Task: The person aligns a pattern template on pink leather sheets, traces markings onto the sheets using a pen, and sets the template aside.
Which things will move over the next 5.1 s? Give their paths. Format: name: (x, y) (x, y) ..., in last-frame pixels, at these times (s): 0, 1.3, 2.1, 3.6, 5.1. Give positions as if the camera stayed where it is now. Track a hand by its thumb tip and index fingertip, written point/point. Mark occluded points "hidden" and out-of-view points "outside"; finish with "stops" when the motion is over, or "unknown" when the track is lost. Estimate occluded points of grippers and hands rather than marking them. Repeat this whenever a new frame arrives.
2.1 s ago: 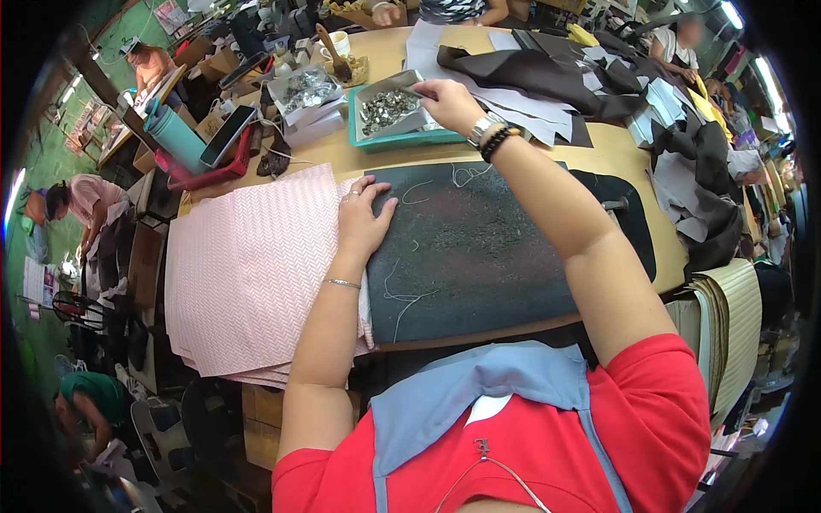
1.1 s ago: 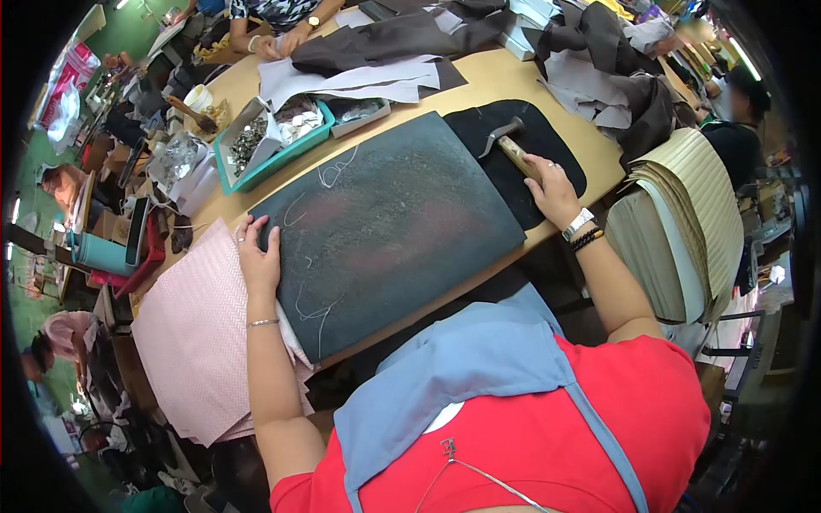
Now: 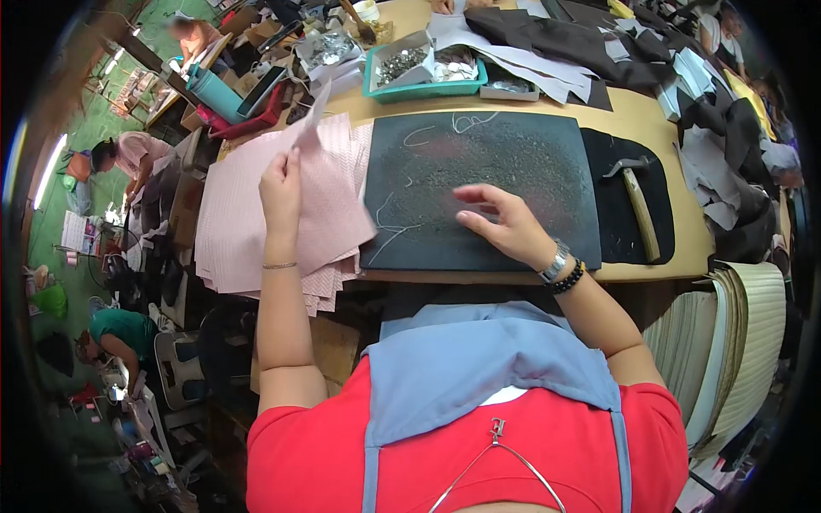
pink woven leather sheet: (321, 180) (410, 201) stops
stack of pink leather sheets: (263, 224) (264, 235) (287, 217) (255, 207) (273, 203)
left hand: (294, 156)/(298, 160) (223, 292)/(234, 277) (224, 264)/(227, 253) (198, 245)/(204, 235) (156, 251)/(163, 246)
right hand: (463, 219)/(458, 197) (300, 312)/(277, 281) (243, 288)/(222, 258) (247, 231)/(228, 222) (250, 253)/(243, 235)

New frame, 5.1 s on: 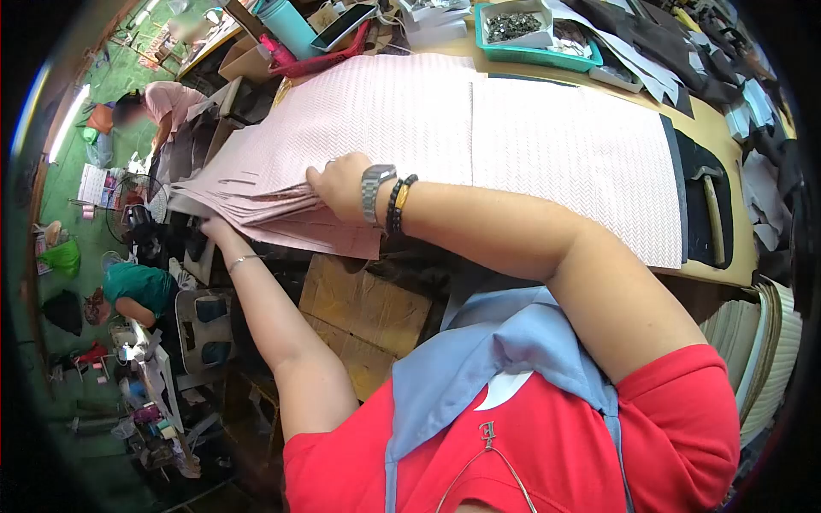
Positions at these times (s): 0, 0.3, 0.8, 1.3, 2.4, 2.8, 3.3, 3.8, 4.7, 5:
pink woven leather sheet: hidden hidden hidden (240, 214) (206, 271) (165, 274) (179, 247) (182, 208) (361, 157) (384, 164)
stack of pink leather sheets: (353, 147) (355, 152) (327, 177) (345, 162) (357, 175) (359, 181) (367, 175) (360, 151) (407, 225) (407, 225)
pale green card pattern template: hidden hidden hidden (204, 219) (112, 264) (72, 293) (80, 274) (87, 238) (250, 168) (262, 151)
left hand: (195, 195)/(203, 190) (231, 229)/(247, 204) (239, 264)/(253, 237) (230, 226)/(241, 210) (153, 304)/(155, 304) (123, 341)/(125, 337) (126, 321)/(127, 312) (129, 298)/(129, 288) (288, 207)/(282, 200) (256, 212)/(264, 201)
right hand: (333, 201)/(325, 179) (335, 226)/(308, 181) (355, 254)/(322, 190) (351, 254)/(325, 188) (375, 173)/(380, 153) (397, 135)/(392, 131) (400, 130)/(395, 128) (350, 237)/(354, 214) (432, 143)/(444, 146) (479, 147)/(482, 151)

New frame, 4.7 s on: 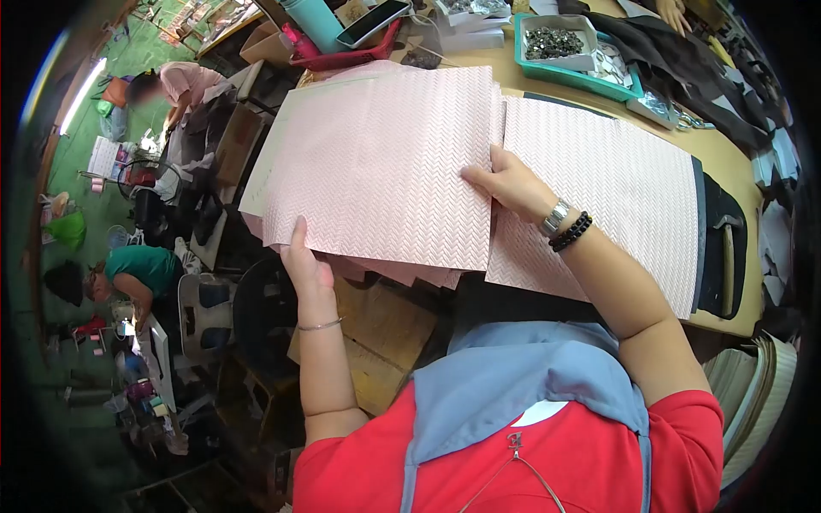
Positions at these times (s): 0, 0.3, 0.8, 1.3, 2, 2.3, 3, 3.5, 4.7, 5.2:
pink woven leather sheet: hidden hidden hidden hidden (594, 222) (584, 215) (582, 212) (590, 208) (569, 204) (569, 205)
pink woven leather sheet: (382, 169) (407, 182) (442, 189) (446, 183) (398, 170) (336, 163) (365, 160) stops
pale green card pattern template: (263, 173) (277, 155) (495, 129) stops
left hand: (301, 217)/(295, 206) (267, 220)/(275, 207) (323, 190)/(315, 181) (327, 171)/(326, 166) (274, 162)/(270, 159) (233, 154)/(213, 155) (528, 194)/(500, 144) (527, 179)/(521, 151) (519, 177)/(509, 150) (517, 178)/(504, 150)
right hand: (461, 167)/(472, 168) (510, 180)/(513, 182) (563, 197)/(558, 188) (562, 199)/(562, 193) (564, 200)/(569, 167) (562, 201)/(565, 166) (566, 121)/(570, 113) (606, 112)/(603, 104) (569, 112)/(574, 94) (569, 115)/(572, 96)

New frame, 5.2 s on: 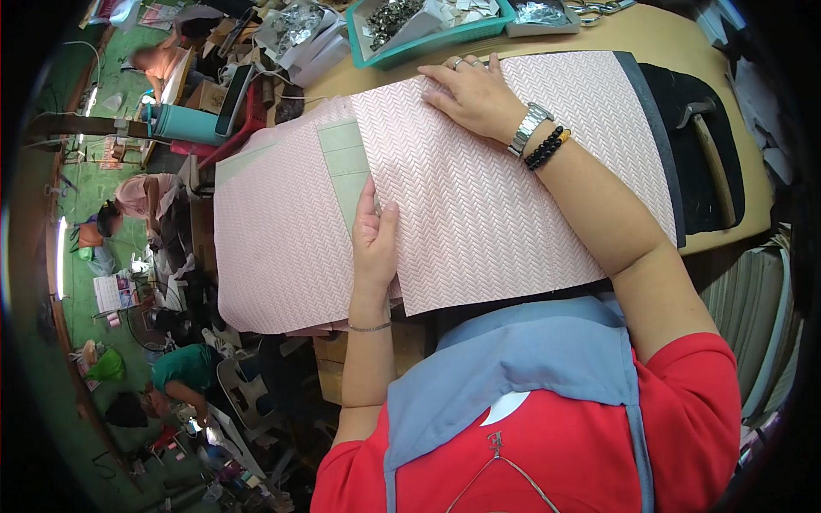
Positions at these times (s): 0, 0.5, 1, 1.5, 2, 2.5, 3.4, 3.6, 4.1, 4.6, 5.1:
pink woven leather sheet: (471, 195) (487, 194) (525, 174) (527, 165) (527, 169) (525, 172) (553, 178) (551, 176) (534, 173) (536, 173) (543, 176)
left hand: (392, 203)/(376, 174) (393, 204)/(376, 178) (391, 205)/(373, 179) (387, 207)/(370, 179) (386, 207)/(370, 178) (390, 208)/(373, 178) (434, 201)/(409, 168) (424, 211)/(398, 175) (406, 219)/(395, 189) (251, 241)/(219, 247) (235, 250)/(222, 258)
right hand: (427, 95)/(427, 69) (464, 86)/(468, 56) (626, 98)/(634, 71) (636, 87)/(629, 78) (637, 82)/(630, 76) (636, 84)/(631, 75) (669, 98)/(672, 77) (661, 143)/(669, 115) (655, 145)/(664, 114) (660, 160)/(663, 133) (634, 168)/(635, 145)

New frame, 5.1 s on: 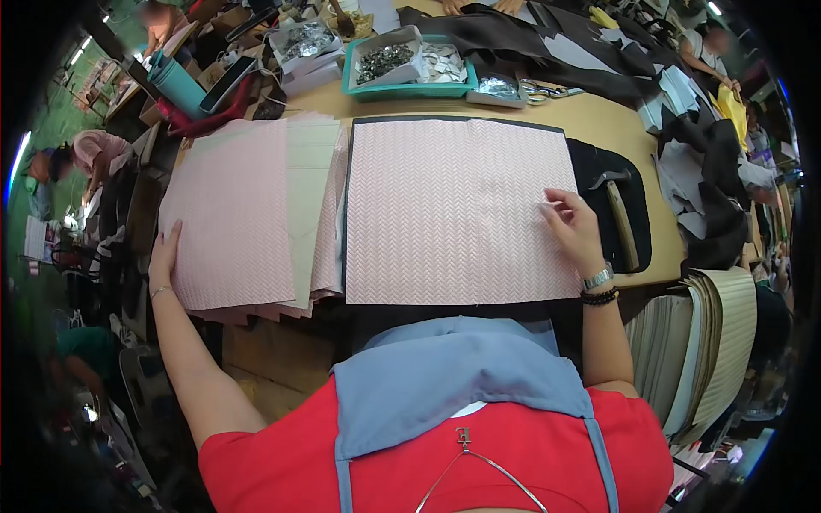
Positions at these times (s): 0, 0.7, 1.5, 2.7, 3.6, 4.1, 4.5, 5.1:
pink woven leather sheet: (462, 210) (462, 210) (462, 210) (462, 210) (472, 212) (358, 150) (358, 150) hidden
pink woven leather sheet: (231, 218) (248, 202) (270, 184) (237, 211) stops
pale green card pattern template: (308, 192) (308, 192) (339, 130) (683, 172) (673, 177) (483, 216) (466, 211) (472, 207)
right hand: (544, 209)/(548, 194) (322, 184)/(340, 159) (362, 124)/(362, 125) (708, 211)/(702, 202) (711, 230)/(701, 215) (589, 207)/(584, 187) (564, 200)/(575, 180) (542, 173)/(556, 147)

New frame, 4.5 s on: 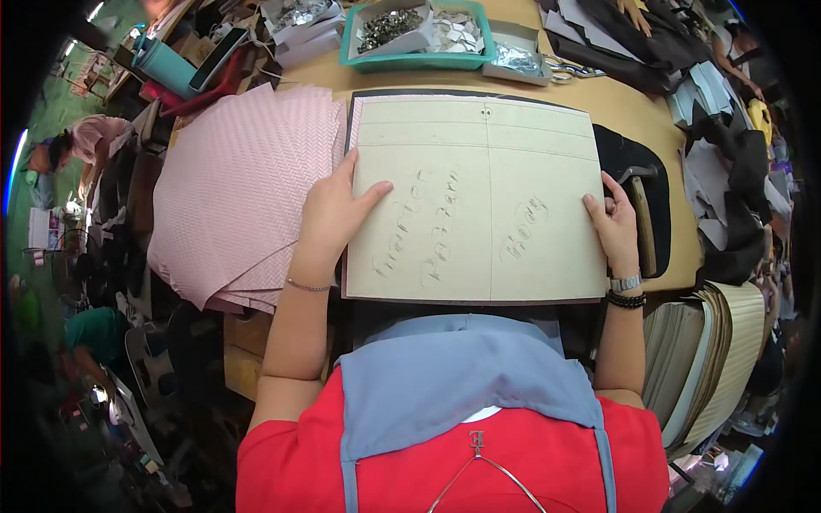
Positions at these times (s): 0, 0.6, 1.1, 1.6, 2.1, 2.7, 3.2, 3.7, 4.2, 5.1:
pale green card pattern template: (477, 201) (484, 199) (486, 194) (480, 194) (472, 192) (460, 201) (471, 196) (476, 186) (472, 190) (437, 231)
left hand: (385, 186)/(351, 155) (386, 187)/(352, 156) (384, 187)/(352, 151) (385, 186)/(354, 152) (384, 187)/(351, 152) (363, 189)/(348, 156) (266, 324)/(262, 323) (225, 302)/(226, 302) (247, 299)/(247, 299) (388, 175)/(357, 133)
right hand: (586, 196)/(599, 174) (565, 164)/(582, 136) (555, 167)/(577, 138) (556, 164)/(576, 134) (555, 163)/(572, 131) (558, 153)/(571, 133) (561, 143)/(571, 128) (562, 143)/(573, 128) (562, 147)/(572, 131) (413, 131)/(408, 122)

